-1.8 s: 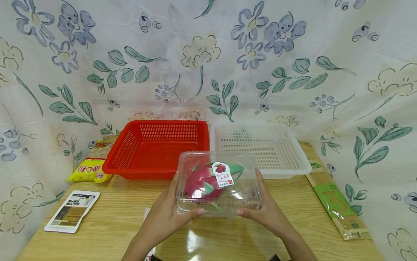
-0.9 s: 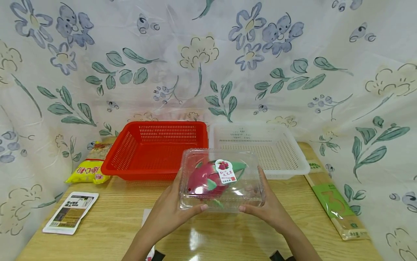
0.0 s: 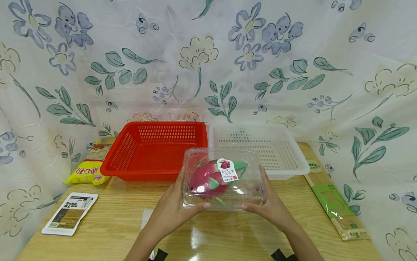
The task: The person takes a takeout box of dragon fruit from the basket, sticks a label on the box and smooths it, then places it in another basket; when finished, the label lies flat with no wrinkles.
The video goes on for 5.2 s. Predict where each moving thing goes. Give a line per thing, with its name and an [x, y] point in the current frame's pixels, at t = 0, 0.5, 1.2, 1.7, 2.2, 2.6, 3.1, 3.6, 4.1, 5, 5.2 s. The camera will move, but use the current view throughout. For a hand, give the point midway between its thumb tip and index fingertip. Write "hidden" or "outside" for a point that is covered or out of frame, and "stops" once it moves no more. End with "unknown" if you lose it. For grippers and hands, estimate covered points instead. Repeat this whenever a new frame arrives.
clear plastic box of dragon fruit: [223, 178] [224, 177] [224, 174] [225, 172] [225, 170] [226, 169] [227, 169] [228, 167] [231, 165] [235, 162] [235, 161]
right hand: [247, 183] [248, 181] [247, 179] [248, 177] [248, 174] [249, 173] [249, 172] [250, 170] [253, 168] [257, 165] [257, 165]

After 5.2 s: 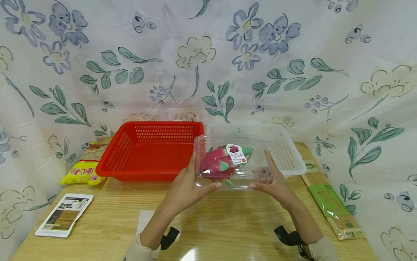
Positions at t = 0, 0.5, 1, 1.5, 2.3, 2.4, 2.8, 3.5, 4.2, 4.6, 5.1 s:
clear plastic box of dragon fruit: [233, 162] [235, 160] [237, 158] [239, 157] [242, 154] [242, 154] [244, 152] [246, 150] [246, 147] stops
left hand: [203, 166] [205, 164] [208, 160] [211, 159] [214, 157] [214, 157] [215, 155] [217, 153] [214, 158] [212, 162] [211, 162]
right hand: [255, 165] [256, 164] [258, 162] [260, 160] [262, 157] [263, 157] [263, 154] [265, 152] [267, 149] stops

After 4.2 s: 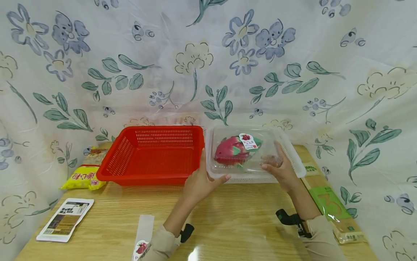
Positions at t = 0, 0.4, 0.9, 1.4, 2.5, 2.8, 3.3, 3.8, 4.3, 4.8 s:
right hand: [266, 152] [267, 151] [266, 150] [265, 149] [264, 147] [264, 147] [262, 147] [262, 146] stops

